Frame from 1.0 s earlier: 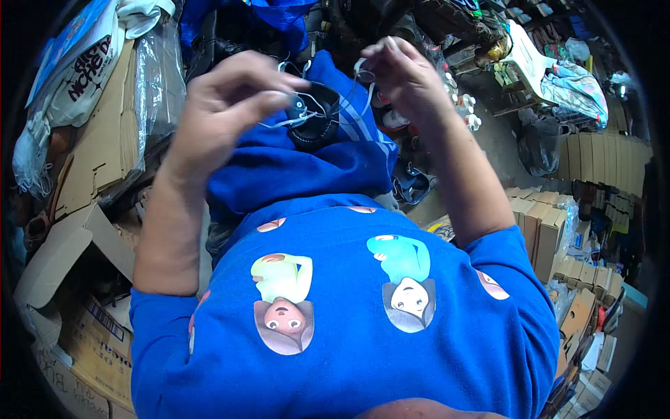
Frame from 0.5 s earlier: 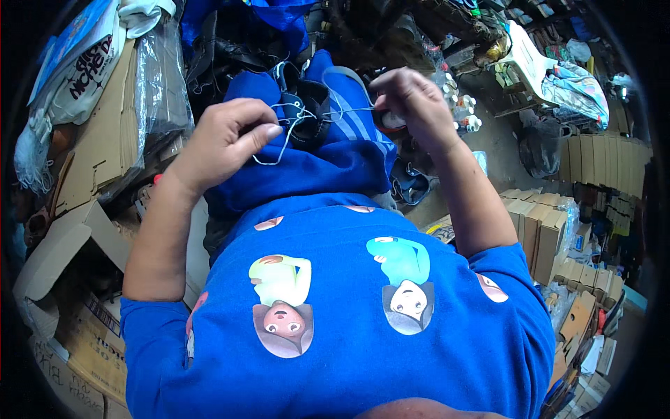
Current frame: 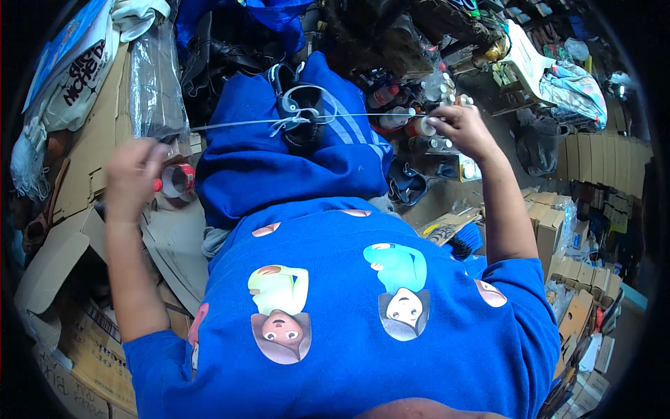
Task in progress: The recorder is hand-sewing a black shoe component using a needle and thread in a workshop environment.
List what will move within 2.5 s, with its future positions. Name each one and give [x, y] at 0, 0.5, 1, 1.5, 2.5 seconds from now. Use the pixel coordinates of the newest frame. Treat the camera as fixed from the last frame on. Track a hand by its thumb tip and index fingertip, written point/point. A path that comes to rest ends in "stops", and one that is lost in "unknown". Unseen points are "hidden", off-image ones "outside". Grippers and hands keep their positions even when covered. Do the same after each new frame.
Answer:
black shoe: [300, 110] [300, 110] [311, 107] [310, 117] [314, 122]
white sewing thread: [298, 119] [296, 117] [260, 75] [341, 112] [334, 122]
left hand: [159, 147]/[152, 148] [247, 122]/[257, 92] [312, 124]/[304, 124] [313, 106]/[321, 92] [318, 125]/[334, 117]
right hand: [431, 122]/[432, 118] [418, 153]/[401, 139] [341, 120]/[347, 128] [376, 102]/[363, 94] [354, 132]/[344, 121]

